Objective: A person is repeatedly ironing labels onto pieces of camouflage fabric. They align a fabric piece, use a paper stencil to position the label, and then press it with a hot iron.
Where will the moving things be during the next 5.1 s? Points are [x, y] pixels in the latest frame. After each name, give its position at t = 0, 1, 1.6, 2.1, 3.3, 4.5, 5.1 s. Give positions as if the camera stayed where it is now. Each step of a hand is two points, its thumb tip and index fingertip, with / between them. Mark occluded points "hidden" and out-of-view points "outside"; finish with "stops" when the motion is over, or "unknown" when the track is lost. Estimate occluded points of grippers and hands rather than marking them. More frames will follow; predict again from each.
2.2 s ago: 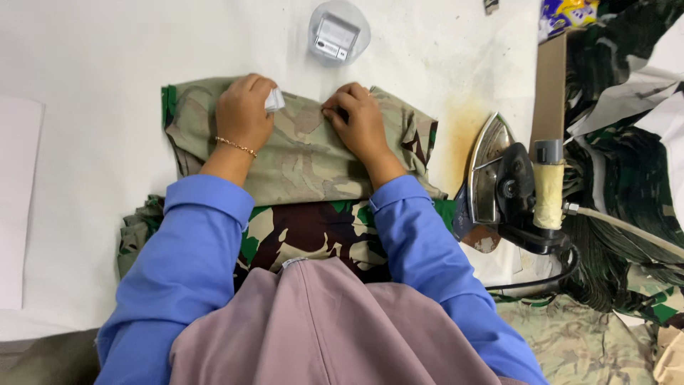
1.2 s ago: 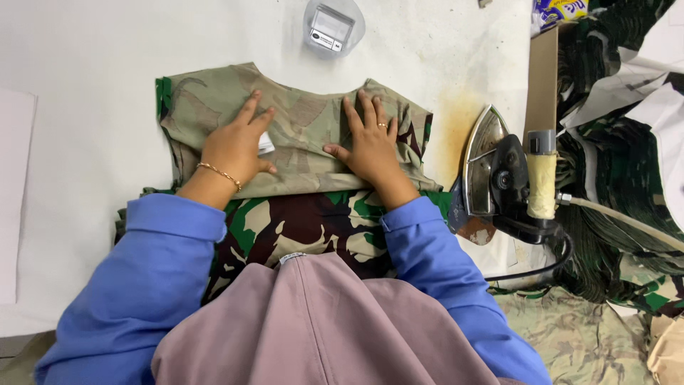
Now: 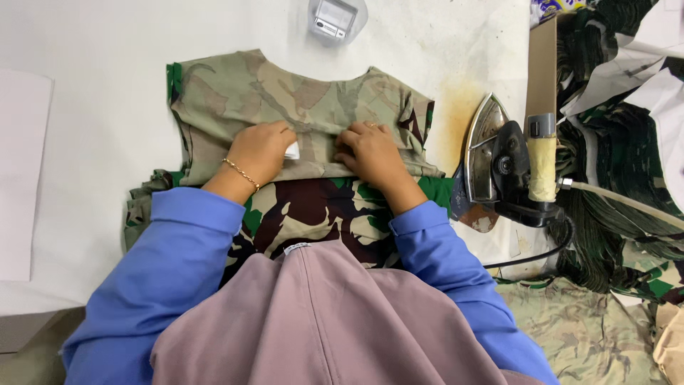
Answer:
stack of white labels: [291, 150] [288, 111] [280, 108] [274, 117] [297, 243] [296, 109] [298, 107]
white iron-on size label: hidden hidden hidden hidden [308, 242] [318, 106] [319, 105]
left hand: [283, 151]/[289, 145] [280, 120]/[283, 103] [277, 118]/[280, 84] [292, 131]/[282, 104] [304, 226]/[325, 214] [301, 120]/[300, 99] [299, 117]/[299, 96]
right hand: [336, 155]/[341, 148] [366, 113]/[367, 101] [376, 83]/[382, 79] [396, 141]/[404, 114] [321, 237]/[320, 239] [323, 114]/[326, 97] [329, 113]/[332, 95]

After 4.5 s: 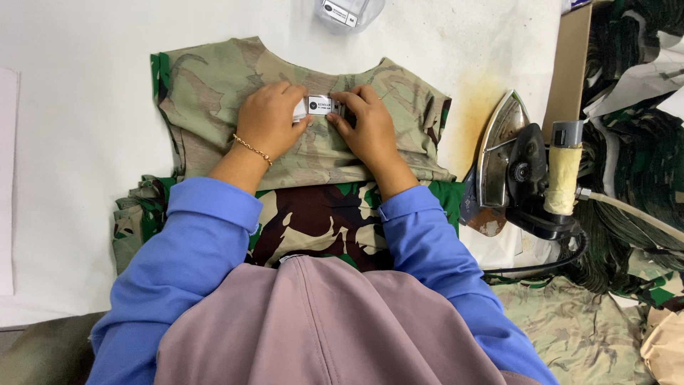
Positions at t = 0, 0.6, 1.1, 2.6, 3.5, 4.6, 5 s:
stack of white labels: [299, 109] [301, 105] [96, 204] [63, 166] [75, 176] [56, 184] [56, 184]
camouflage fabric shirt panel: [315, 220] [315, 220] [315, 220] [315, 220] [315, 220] [330, 218] [326, 215]
left hand: [305, 121]/[304, 98] [302, 118]/[303, 95] [85, 192]/[108, 164] [81, 192]/[60, 176] [107, 225]/[75, 208] [311, 264]/[301, 259] [282, 280]/[305, 276]
right hand: [329, 115]/[333, 96] [336, 114]/[340, 94] [545, 153]/[565, 145] [552, 137]/[558, 156] [378, 251]/[385, 225] [383, 271]/[388, 266] [377, 282]/[379, 281]

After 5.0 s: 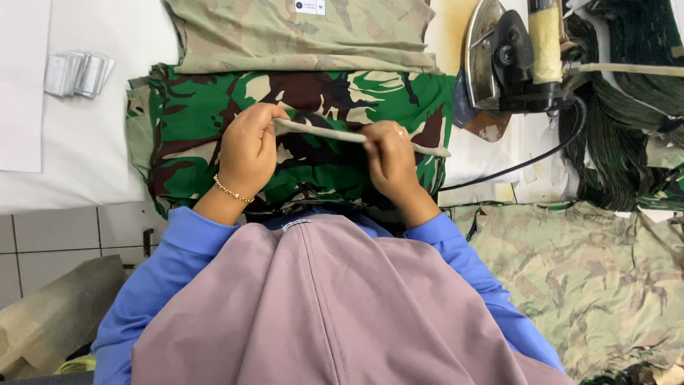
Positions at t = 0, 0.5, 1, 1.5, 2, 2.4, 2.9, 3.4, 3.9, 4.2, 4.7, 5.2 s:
camouflage fabric shirt panel: [321, 128] [322, 143] [334, 25] [317, 101] [271, 68] [271, 58] [305, 29] [305, 49] [299, 41] [298, 42] [302, 36] [303, 34]
left hand: [268, 122]/[288, 117] [246, 154]/[240, 143] outside [185, 75]/[178, 66] [62, 29]/[50, 28] [84, 20]/[58, 3] outside outside [199, 11]/outside [207, 26]/outside outside outside
right hand: [362, 139]/[364, 140] [428, 150]/[430, 146] [494, 24]/[491, 18] [459, 105]/[446, 91] [442, 58]/[422, 27] [465, 51]/[442, 13] outside [408, 11]/outside [390, 15]/outside [395, 20]/outside outside outside

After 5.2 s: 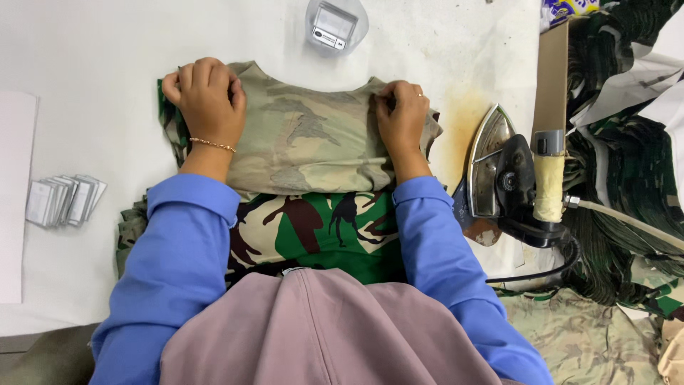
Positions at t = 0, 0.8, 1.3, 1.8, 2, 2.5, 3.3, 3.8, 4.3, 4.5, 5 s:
small bunch of white labels: hidden hidden hidden hidden hidden hidden hidden hidden [205, 207] [290, 217] [280, 218]
left hand: [232, 84]/[232, 83] [276, 149]/[270, 129] [312, 166]/[305, 118] [312, 165]/[305, 118] [312, 166]/[306, 118] [299, 154]/[293, 115] [91, 211]/[73, 210] [39, 205]/[46, 212] [180, 241]/[184, 245] [277, 254]/[279, 249] [258, 263]/[249, 241]
right hand: [385, 104]/[386, 97] [318, 156]/[316, 118] [366, 135]/[361, 120] [390, 100]/[391, 91] [354, 131]/[357, 107] [342, 150]/[362, 107] [352, 228]/[352, 213] [352, 240]/[349, 226] [347, 264]/[338, 258] [318, 263]/[309, 249] [275, 254]/[276, 247]

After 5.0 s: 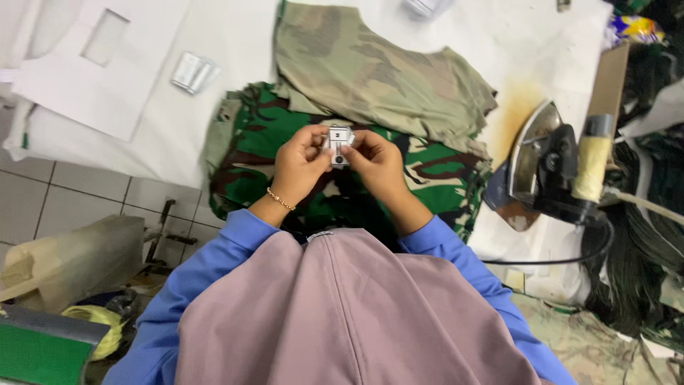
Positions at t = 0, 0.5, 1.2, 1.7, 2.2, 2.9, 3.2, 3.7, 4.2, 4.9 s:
stack of white labels: [193, 73] [193, 71] [212, 61] [323, 149] [335, 176] [338, 95] [371, 70] [372, 74] [371, 74] [264, 98]
small bunch of white labels: [340, 145] outside stops
white iron-on size label: hidden hidden hidden hidden [346, 179] [406, 100] [392, 74] stops
left hand: [327, 150]/[326, 129] [191, 86]/[176, 64] [210, 72]/[205, 72] [327, 156]/[324, 157] [339, 153]/[351, 163] [359, 104]/[366, 83] [381, 77]/[384, 54] [379, 76]/[385, 55] [379, 75]/[385, 53] [264, 59]/[280, 63]
right hand: [342, 147]/[345, 141] [439, 3]/[434, 6] [388, 122]/[385, 113] [324, 139]/[321, 118] [352, 172]/[352, 171] [416, 101]/[423, 94] [403, 72]/[407, 57] [399, 76]/[403, 57] [400, 76]/[406, 55] [577, 130]/[584, 135]

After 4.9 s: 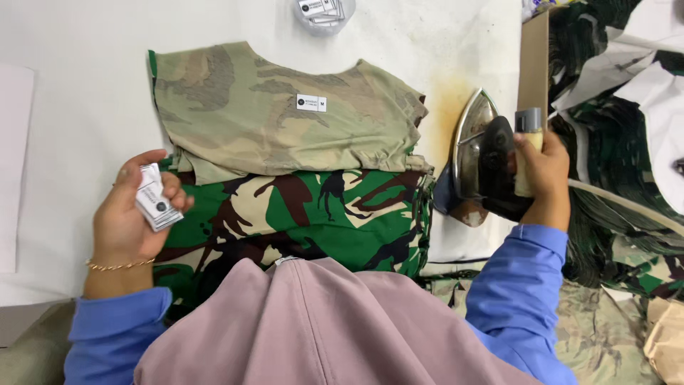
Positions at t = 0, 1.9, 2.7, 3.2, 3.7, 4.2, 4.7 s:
stack of white labels: [156, 198] [269, 230] [273, 272] [195, 289] [139, 240] [195, 90] [201, 56]
camouflage fabric shirt panel: [305, 217] [305, 217] [301, 228] [286, 221] [304, 209] [306, 149] [300, 130]
left hand: [135, 165]/[161, 158] [267, 234]/[273, 215] [280, 280]/[283, 258] [185, 293]/[206, 273] [164, 240]/[175, 229] [213, 92]/[204, 83] [224, 60]/[202, 47]
right hand: [511, 137]/[519, 139] [357, 243]/[360, 223] [319, 294]/[327, 280] [365, 286]/[374, 264] [450, 220]/[441, 225] [401, 120]/[404, 113] [387, 94]/[395, 83]

